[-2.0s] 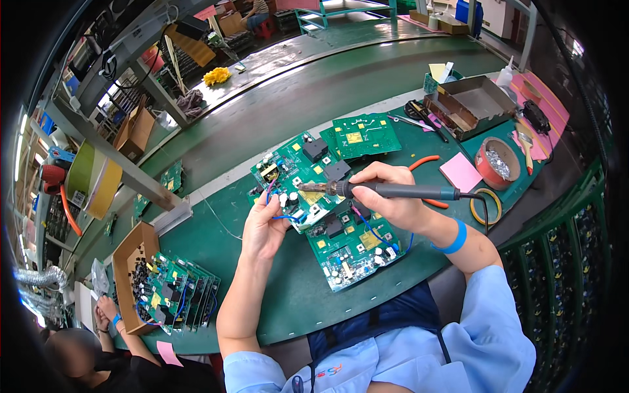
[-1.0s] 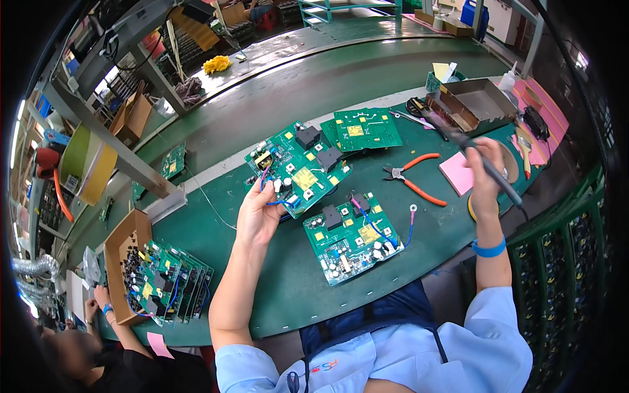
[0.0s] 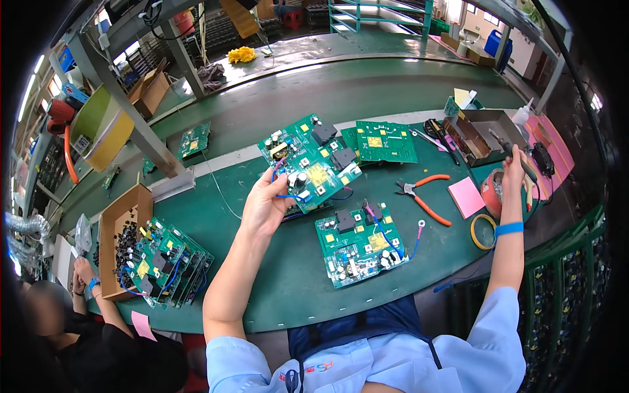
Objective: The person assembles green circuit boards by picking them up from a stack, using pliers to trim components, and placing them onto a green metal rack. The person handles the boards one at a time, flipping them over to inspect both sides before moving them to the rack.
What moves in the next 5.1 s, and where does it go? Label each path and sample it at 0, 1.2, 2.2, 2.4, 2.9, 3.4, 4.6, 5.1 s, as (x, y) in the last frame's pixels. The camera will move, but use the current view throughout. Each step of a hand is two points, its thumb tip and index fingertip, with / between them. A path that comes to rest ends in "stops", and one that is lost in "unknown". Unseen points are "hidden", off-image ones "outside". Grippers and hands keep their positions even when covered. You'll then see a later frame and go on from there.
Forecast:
soldering iron: (514, 155) (499, 148) stops
green circuit board: (310, 162) (284, 145) (300, 179) (300, 179) (300, 179) hidden hidden hidden
green circuit board: (385, 141) (385, 141) (385, 142) (383, 142) (360, 136) (321, 155) (317, 165) (317, 168)
left hand: (284, 173)/(288, 161) (248, 156)/(235, 141) (268, 173)/(258, 157) (265, 168)/(258, 151) (288, 174)/(289, 158) (293, 177)/(303, 166) (273, 169)/(280, 176) (280, 173)/(292, 171)
right hand: (516, 147)/(513, 150) (319, 137)/(317, 127) (410, 139)/(411, 139) (408, 136)/(406, 138) (395, 122)/(386, 126) (359, 133)/(351, 140) (356, 146)/(349, 149) (357, 147)/(351, 151)

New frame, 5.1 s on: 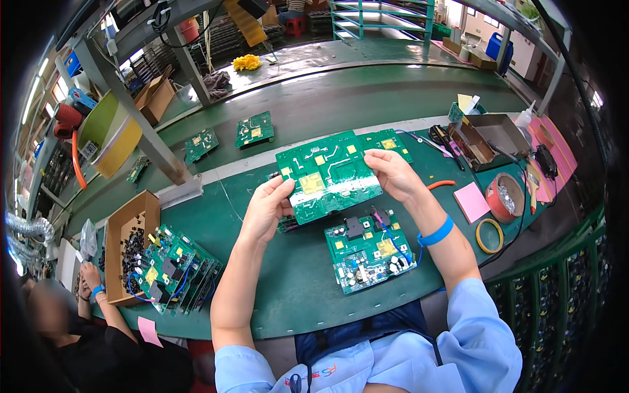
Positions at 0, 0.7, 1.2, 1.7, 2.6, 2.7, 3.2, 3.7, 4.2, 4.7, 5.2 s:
green circuit board: (327, 176) (339, 176) (330, 162) (333, 166) (330, 166) (323, 170) (300, 182) (305, 190) stops
green circuit board: (255, 130) (255, 130) (255, 130) (255, 130) (255, 130) (255, 130) (255, 130) (255, 130) (315, 109) (330, 97) (438, 68)
left hand: (291, 181)/(302, 179) (303, 199)/(313, 189) (274, 180)/(279, 161) (287, 181)/(290, 165) (290, 179)/(285, 170) (285, 177)/(279, 174) (266, 186)/(261, 181) (279, 133)/(271, 131) (287, 132)/(285, 136) (291, 111)/(290, 113) (352, 117)/(345, 109)
right hand: (366, 155)/(360, 159) (374, 147)/(356, 155) (372, 150)/(359, 152) (370, 153)/(359, 155) (366, 157)/(352, 157) (363, 160)/(348, 160) (330, 172)/(329, 158) (360, 150)/(360, 139) (362, 166)/(364, 155) (360, 152)/(363, 143) (413, 108)/(399, 95)

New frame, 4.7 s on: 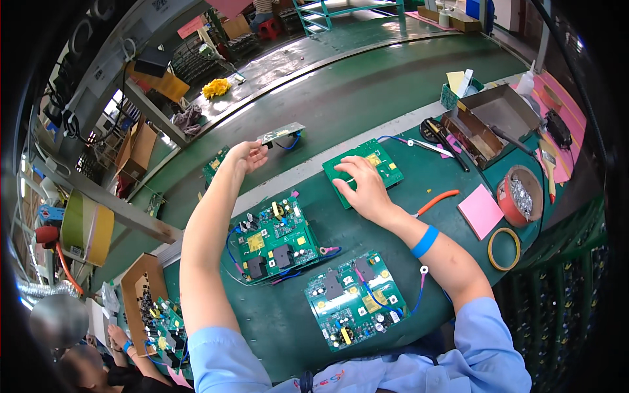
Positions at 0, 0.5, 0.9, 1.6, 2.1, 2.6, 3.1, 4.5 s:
green circuit board: (280, 134) (346, 111) (323, 119) (370, 250) (355, 236) (349, 220) (353, 210) (349, 206)
left hand: (260, 142)/(260, 144) (312, 152)/(306, 137) (302, 164)/(293, 146) (285, 210)/(310, 191) (311, 216)/(313, 189) (300, 194)/(313, 190) (291, 178)/(316, 183) (285, 166)/(323, 187)
right hand: (337, 182)/(339, 170) (385, 125)/(366, 105) (373, 138)/(357, 110) (370, 141)/(344, 153) (367, 141)/(347, 153) (358, 140)/(342, 157) (360, 134)/(345, 149) (370, 127)/(348, 141)

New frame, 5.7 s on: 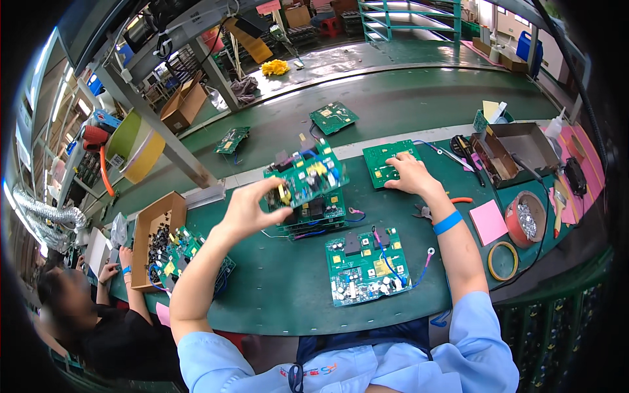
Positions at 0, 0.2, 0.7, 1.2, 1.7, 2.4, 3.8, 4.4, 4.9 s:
green circuit board: (307, 174) (309, 191) (307, 189) (312, 198) stops
green circuit board: (334, 118) (334, 118) (334, 118) (334, 118) (334, 118) (350, 111) (390, 155) (377, 161) (377, 161)
green circuit board: (233, 140) (233, 140) (233, 140) (233, 140) (249, 129) (253, 131) (272, 92) (300, 177) (286, 180)
left hand: (284, 210)/(282, 184) (288, 225)/(287, 198) (285, 225)/(285, 199) (292, 149)/(289, 136) (260, 142)/(248, 141) (250, 145)/(252, 147) (260, 110)/(265, 105) (294, 178)/(306, 165) (292, 183)/(305, 170)
right hand: (389, 187)/(389, 162) (392, 191)/(389, 164) (396, 191)/(389, 163) (400, 189)/(390, 163) (388, 148)/(384, 126) (358, 133)/(361, 117) (410, 186)/(406, 169) (381, 152)/(365, 149) (376, 154)/(361, 154)

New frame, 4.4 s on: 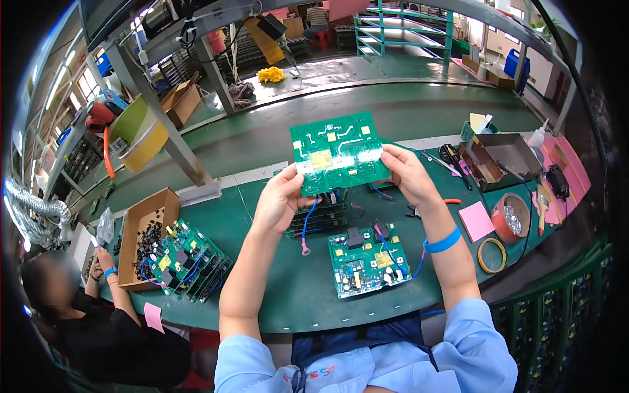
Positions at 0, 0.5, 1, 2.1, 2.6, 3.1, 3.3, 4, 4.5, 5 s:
green circuit board: (339, 152) (332, 160) (311, 146) (303, 147) (305, 144) (309, 144) (312, 145) (319, 163) (341, 192) (344, 173)
orange-handled pliers: (435, 208) (435, 208) (435, 208) (411, 165) (428, 213) (438, 205) stops
left hand: (302, 173)/(312, 162) (300, 178)/(310, 167) (284, 171)/(294, 158) (281, 173)/(289, 158) (282, 173)/(290, 159) (281, 175)/(291, 160) (281, 176)/(291, 160) (293, 182)/(305, 174) (301, 213)/(312, 197) (277, 180)/(280, 161)
right hand: (384, 152)/(368, 150) (378, 154)/(363, 155) (440, 233)/(441, 196) (420, 188)/(425, 161) (433, 232)/(435, 203) (395, 171)/(391, 153) (375, 148)/(370, 139) (376, 161)/(366, 156) (398, 141)/(356, 158) (378, 156)/(365, 153)

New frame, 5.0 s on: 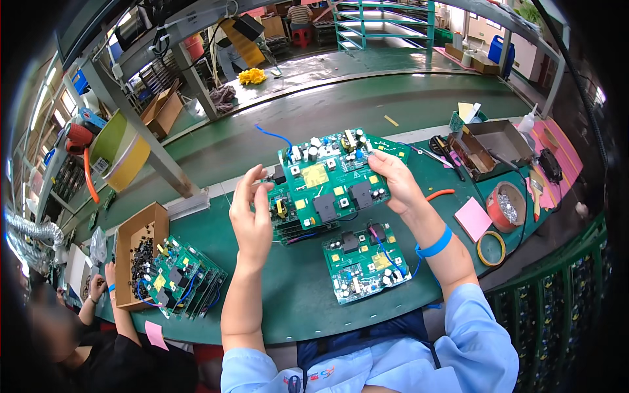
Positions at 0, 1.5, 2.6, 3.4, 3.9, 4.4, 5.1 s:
green circuit board: (389, 151) (389, 151) (389, 151) (377, 156) (377, 155) (378, 155) (340, 210)
green circuit board: (334, 177) (304, 172) (300, 178) (299, 181) stops
left hand: (264, 188)/(266, 168) (262, 187)/(259, 173) (268, 187)/(265, 179) (299, 219)/(296, 188) (285, 209)/(284, 184) (361, 262)/(368, 234) (284, 216)/(309, 193)
right hand: (368, 155)/(354, 153) (341, 150)/(336, 137) (325, 159)/(328, 149) (384, 183)/(387, 154) (382, 179)/(379, 160) (382, 178)/(379, 161) (374, 227)/(359, 209)

